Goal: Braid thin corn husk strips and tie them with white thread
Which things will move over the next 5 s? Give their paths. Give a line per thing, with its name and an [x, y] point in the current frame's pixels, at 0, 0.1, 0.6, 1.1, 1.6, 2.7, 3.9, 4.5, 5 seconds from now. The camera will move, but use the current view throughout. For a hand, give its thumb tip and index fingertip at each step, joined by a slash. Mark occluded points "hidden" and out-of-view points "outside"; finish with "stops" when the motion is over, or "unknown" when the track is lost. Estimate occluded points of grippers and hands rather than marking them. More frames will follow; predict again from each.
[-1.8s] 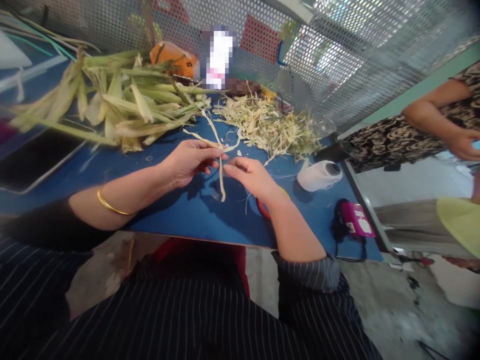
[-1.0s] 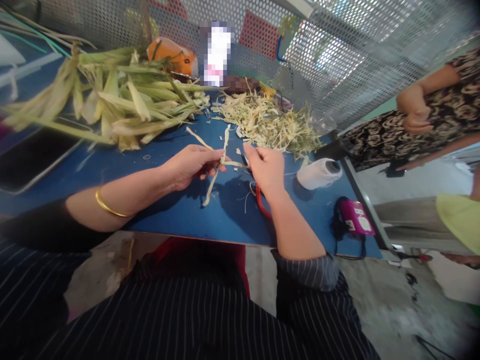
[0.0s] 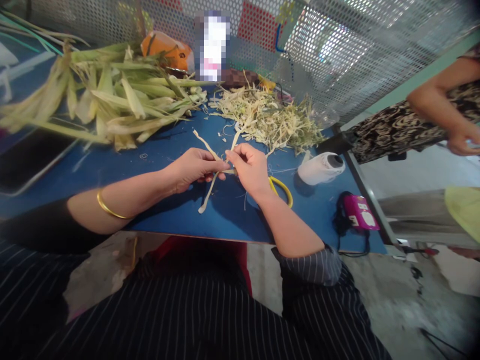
braided corn husk strips: [227, 166] [227, 168] [224, 171] [226, 168] [218, 150] [221, 149] [220, 154] [225, 162] [221, 156]
left hand: [233, 168]/[223, 176] [232, 171]/[224, 179] [230, 179]/[227, 186] [234, 169]/[231, 177] [226, 154]/[225, 154] [224, 152]/[224, 151] [224, 146]/[225, 157] [232, 163]/[223, 174] [228, 151]/[225, 162]
right hand: [228, 151]/[234, 163] [228, 152]/[234, 164] [219, 159]/[222, 166] [235, 147]/[235, 150] [215, 161]/[220, 171] [227, 155]/[229, 165] [232, 146]/[229, 161] [229, 148]/[229, 156] [262, 127]/[250, 129]

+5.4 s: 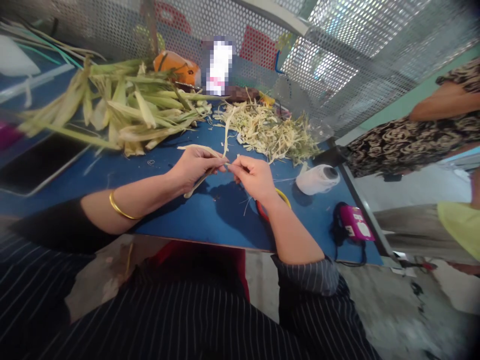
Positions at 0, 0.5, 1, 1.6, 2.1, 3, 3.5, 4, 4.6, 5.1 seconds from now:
braided corn husk strips: [225, 161] [238, 149] [227, 169] [226, 159] [242, 161] [224, 165] [230, 183] [215, 157] [218, 161] [226, 166]
left hand: [230, 162]/[226, 166] [216, 141]/[218, 141] [234, 164]/[228, 174] [229, 158]/[226, 157] [230, 162]/[238, 157] [230, 162]/[230, 164] [241, 185]/[234, 196] unknown
right hand: [227, 166]/[231, 176] [251, 152]/[245, 156] [236, 162]/[233, 165] [231, 162]/[230, 160] [247, 151]/[250, 163] [235, 164]/[237, 172] [225, 167]/[228, 171] [221, 178]/[216, 177] [210, 182]/[203, 181] [232, 161]/[230, 166]

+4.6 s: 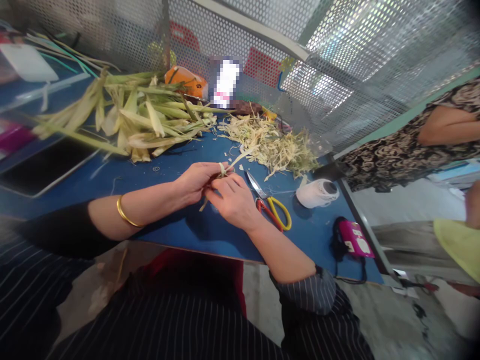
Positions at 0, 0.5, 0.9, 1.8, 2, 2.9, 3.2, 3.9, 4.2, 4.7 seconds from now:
braided corn husk strips: [223, 171] [229, 176] [220, 163] [232, 186] [229, 176] [230, 178] [229, 173] [232, 174] [231, 177] [230, 179]
left hand: [230, 165]/[232, 171] [234, 170]/[237, 176] [223, 154]/[226, 161] [240, 186]/[238, 195] [233, 181]/[235, 186] [234, 181]/[235, 187] [230, 177]/[233, 180] [229, 176]/[235, 178] [231, 178]/[236, 181] [235, 180]/[237, 185]
right hand: [214, 192]/[206, 190] [235, 171]/[234, 176] [238, 172]/[234, 169] [234, 177]/[238, 188] [237, 173]/[235, 175] [245, 167]/[240, 171] [241, 174]/[238, 177] [242, 174]/[239, 178] [244, 177]/[240, 181] [238, 177]/[234, 183]

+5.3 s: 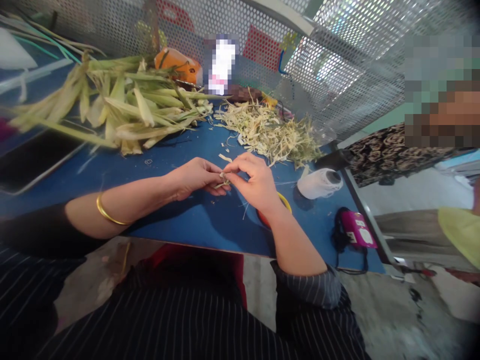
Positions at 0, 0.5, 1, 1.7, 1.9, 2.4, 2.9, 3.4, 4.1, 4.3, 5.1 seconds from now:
braided corn husk strips: [225, 178] [231, 183] [231, 175] [228, 176] [229, 174] [230, 171] [220, 152] [221, 153] [225, 163] [224, 163] [230, 172]
left hand: [232, 183]/[231, 184] [229, 190]/[232, 193] [231, 180]/[228, 184] [237, 187]/[236, 193] [238, 182]/[236, 186] [235, 175]/[234, 180] [226, 151]/[230, 150] [225, 157]/[229, 153] [229, 160]/[225, 164] [229, 160]/[225, 161] [234, 174]/[230, 179]
right hand: [227, 173]/[224, 174] [231, 165]/[234, 170] [245, 155]/[244, 162] [234, 158]/[236, 164] [240, 156]/[240, 155] [240, 160]/[240, 166] [217, 171]/[218, 180] [210, 192]/[216, 204] [230, 172]/[229, 176] [229, 176]/[231, 181] [237, 160]/[242, 170]

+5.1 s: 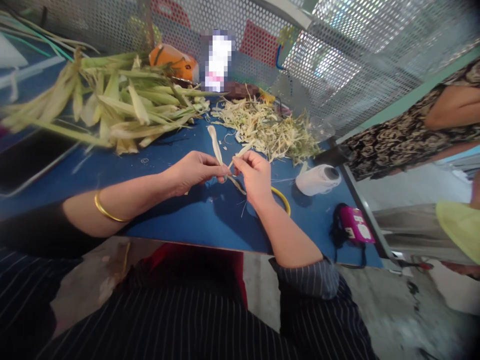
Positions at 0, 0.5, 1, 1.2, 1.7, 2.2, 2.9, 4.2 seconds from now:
braided corn husk strips: [227, 170] [227, 175] [228, 177] [224, 170] [225, 172] [218, 160] stops
left hand: [232, 172]/[227, 177] [235, 181]/[227, 192] [235, 183]/[233, 189] [231, 164]/[229, 178] [231, 172]/[228, 179] [223, 155]/[221, 166] [227, 159]/[222, 168] [225, 162]/[222, 164]
right hand: [234, 157]/[239, 168] [223, 167]/[226, 172] [230, 159]/[231, 165] [232, 160]/[227, 163] [233, 161]/[234, 167] [221, 170]/[225, 172] [232, 159]/[227, 173] [224, 171]/[229, 179]

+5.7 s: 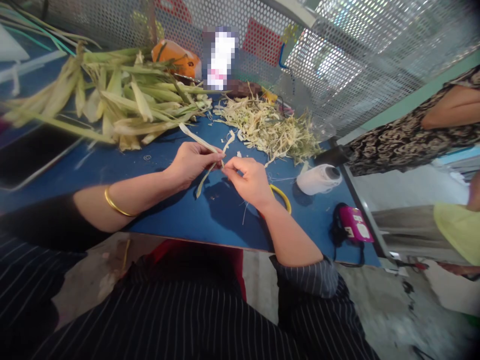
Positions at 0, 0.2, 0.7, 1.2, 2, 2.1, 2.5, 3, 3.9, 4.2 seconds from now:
braided corn husk strips: [221, 157] [224, 159] [228, 170] [226, 172] [222, 154] [220, 155] [223, 150] [222, 156] [222, 155] [224, 148]
left hand: [227, 156]/[223, 157] [232, 159]/[227, 162] [235, 173]/[228, 177] [236, 180]/[229, 185] [229, 153]/[224, 160] [229, 155]/[222, 160] [227, 151]/[226, 151] [230, 159]/[224, 156] [229, 153]/[224, 155] [228, 153]/[227, 148]
right hand: [224, 167]/[227, 176] [233, 155]/[229, 166] [232, 157]/[235, 166] [225, 163]/[225, 165] [228, 165]/[231, 167] [228, 166]/[231, 173] [246, 152]/[244, 153] [220, 171]/[223, 182] [228, 165]/[230, 174] [231, 158]/[231, 163]

